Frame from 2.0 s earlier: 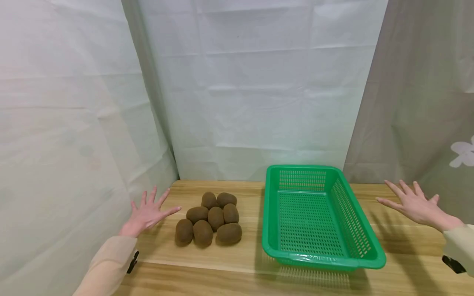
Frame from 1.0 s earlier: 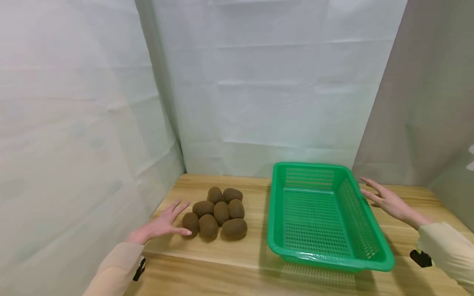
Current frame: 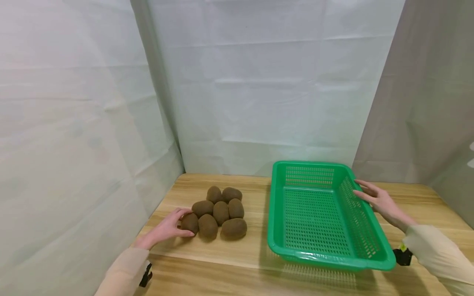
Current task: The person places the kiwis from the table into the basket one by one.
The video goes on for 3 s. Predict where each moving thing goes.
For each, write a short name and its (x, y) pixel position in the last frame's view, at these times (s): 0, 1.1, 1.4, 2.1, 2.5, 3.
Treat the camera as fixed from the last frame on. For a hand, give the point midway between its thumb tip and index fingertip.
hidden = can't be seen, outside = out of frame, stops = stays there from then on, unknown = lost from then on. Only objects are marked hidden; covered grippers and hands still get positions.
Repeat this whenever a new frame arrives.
brown kiwi: (190, 224) (187, 214) (194, 202) (224, 188) (249, 185) hidden
left hand: (184, 223) (181, 214) (189, 203) (217, 188) (240, 184) unknown

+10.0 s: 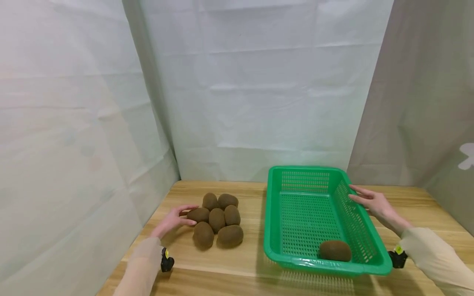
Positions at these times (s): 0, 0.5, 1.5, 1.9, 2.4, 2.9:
brown kiwi: (198, 215) (198, 214) (201, 204) (213, 198) (237, 192) (261, 185)
left hand: (188, 215) (190, 216) (192, 204) (205, 198) (229, 191) (255, 186)

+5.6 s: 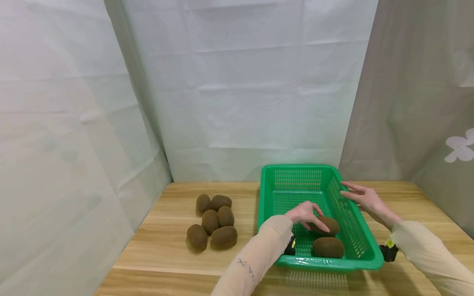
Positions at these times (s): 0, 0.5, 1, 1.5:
left hand: (319, 224) (319, 226) (319, 223) (319, 204)

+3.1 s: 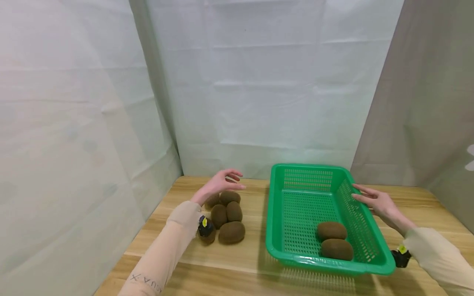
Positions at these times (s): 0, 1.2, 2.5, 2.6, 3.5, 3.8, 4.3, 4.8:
brown kiwi: (208, 235) (208, 235) (200, 234) (199, 231) (212, 207) (221, 196) (243, 181) (266, 173)
left hand: (236, 183) (195, 222) (190, 228) (189, 227) (201, 204) (211, 194) (232, 179) (254, 171)

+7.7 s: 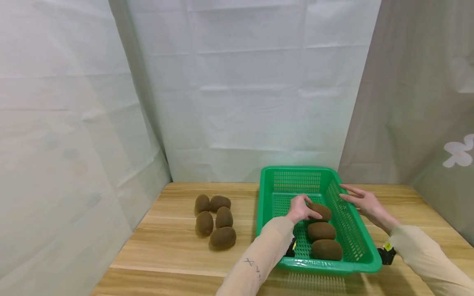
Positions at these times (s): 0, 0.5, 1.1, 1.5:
left hand: (309, 212) (310, 215) (310, 214) (320, 205)

